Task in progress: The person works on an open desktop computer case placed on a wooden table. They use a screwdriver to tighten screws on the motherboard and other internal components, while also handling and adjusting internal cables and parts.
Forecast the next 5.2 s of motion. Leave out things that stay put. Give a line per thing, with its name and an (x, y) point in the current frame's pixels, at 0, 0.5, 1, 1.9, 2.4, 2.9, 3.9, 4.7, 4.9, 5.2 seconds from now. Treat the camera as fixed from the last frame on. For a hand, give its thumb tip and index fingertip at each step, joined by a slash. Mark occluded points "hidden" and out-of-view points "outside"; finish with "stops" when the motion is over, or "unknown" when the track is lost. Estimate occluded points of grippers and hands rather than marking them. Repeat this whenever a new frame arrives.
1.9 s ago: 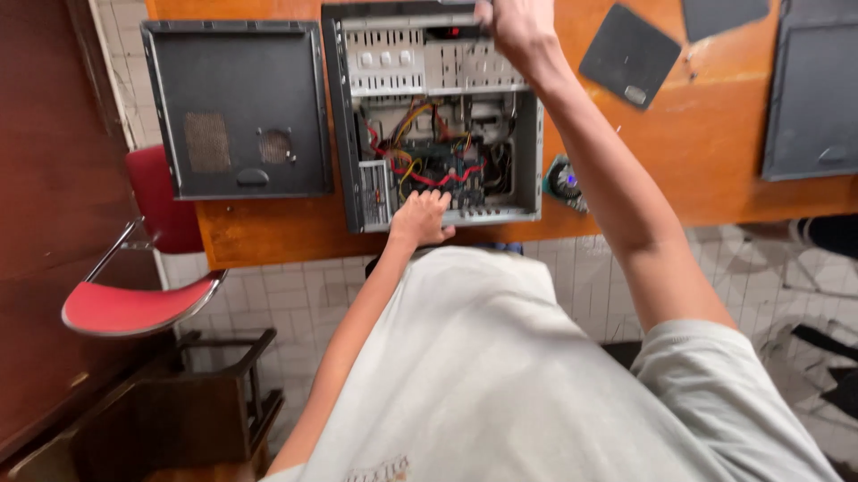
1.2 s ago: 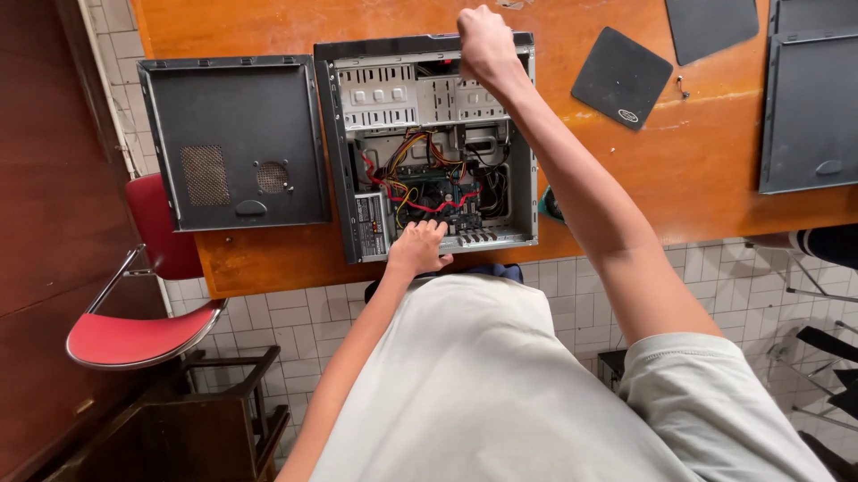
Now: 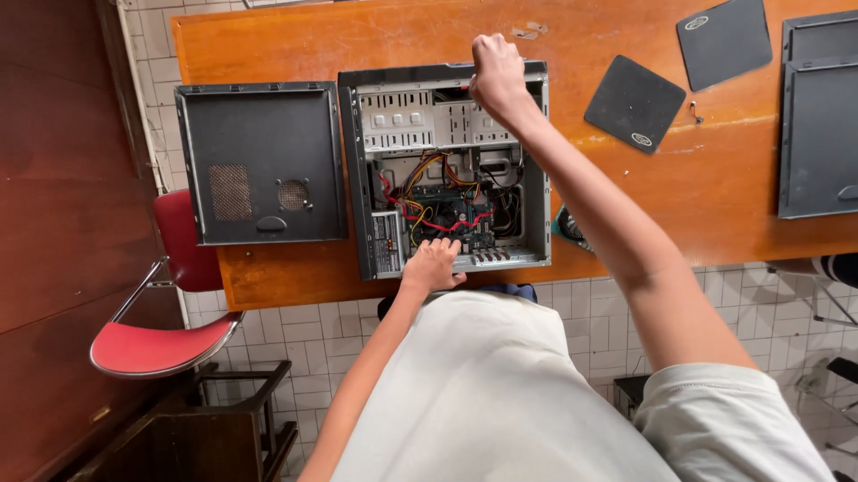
screwdriver with black and red handle: (468, 90) (473, 89) (494, 89) (464, 89) (484, 100) (483, 90) (473, 87) (482, 102) (490, 90) (479, 100)
right hand: (504, 70)/(482, 76) (483, 63)/(479, 80) (489, 94)/(504, 80) (459, 76)/(478, 51) (489, 96)/(497, 88) (504, 72)/(495, 79) (485, 97)/(474, 97) (486, 72)/(507, 50) (489, 84)/(503, 66) (476, 90)/(491, 68)

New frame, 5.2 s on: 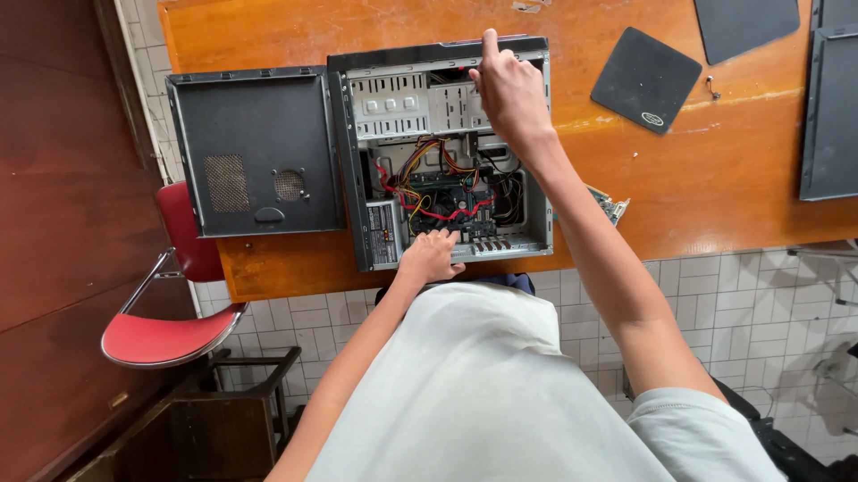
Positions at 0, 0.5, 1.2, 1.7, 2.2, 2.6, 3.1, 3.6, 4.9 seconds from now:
screwdriver with black and red handle: (476, 80) (478, 86) (551, 172) (594, 222) (595, 208) (555, 153) (556, 158) (616, 172) (651, 264)
left hand: (464, 267)/(455, 239) (464, 266)/(455, 241) (468, 268)/(456, 241) (462, 267)/(451, 243) (457, 265)/(442, 249) (463, 262)/(452, 246) (466, 262)/(452, 245) (506, 267)/(493, 222) (582, 264)/(534, 262)
right hand: (473, 69)/(489, 45) (470, 86)/(491, 67) unknown

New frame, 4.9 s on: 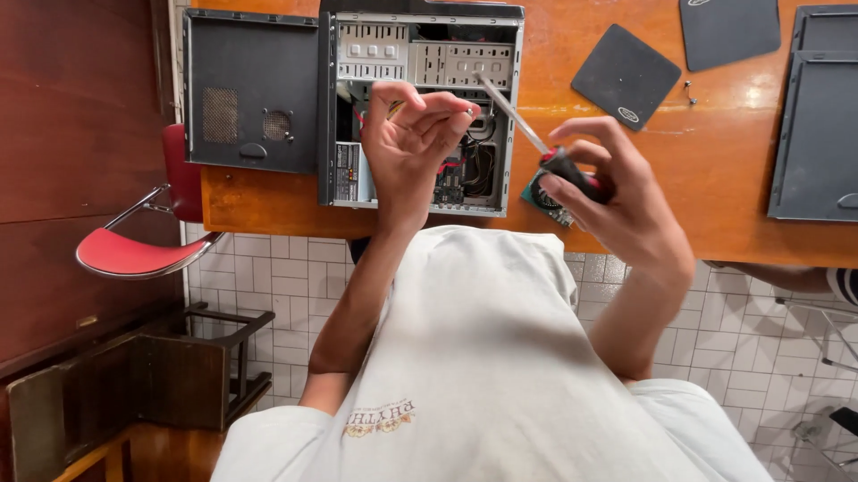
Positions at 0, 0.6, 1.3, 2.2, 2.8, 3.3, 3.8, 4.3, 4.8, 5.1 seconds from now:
screwdriver with black and red handle: (547, 154) (561, 202) (550, 218) (542, 195) (496, 101) (473, 75) (471, 75) (467, 74) (466, 75) (454, 77)
small silver screw: (471, 111) (468, 140) (458, 157) (469, 141) hidden hidden hidden hidden hidden hidden
left hand: (467, 123)/(423, 115) (457, 140)/(415, 136) (452, 157)/(411, 147) (460, 157)/(431, 136) (457, 145)/(441, 130) (462, 147)/(440, 118) (436, 186)/(432, 183) stops
right hand: (543, 182)/(556, 157) (555, 224)/(555, 191) (546, 242)/(541, 206) (535, 214)/(536, 184) (498, 109)/(502, 102) (492, 75)/(488, 71) (491, 75)/(488, 71) (491, 75)/(485, 72) (491, 76)/(484, 72) (478, 45)/(469, 64)

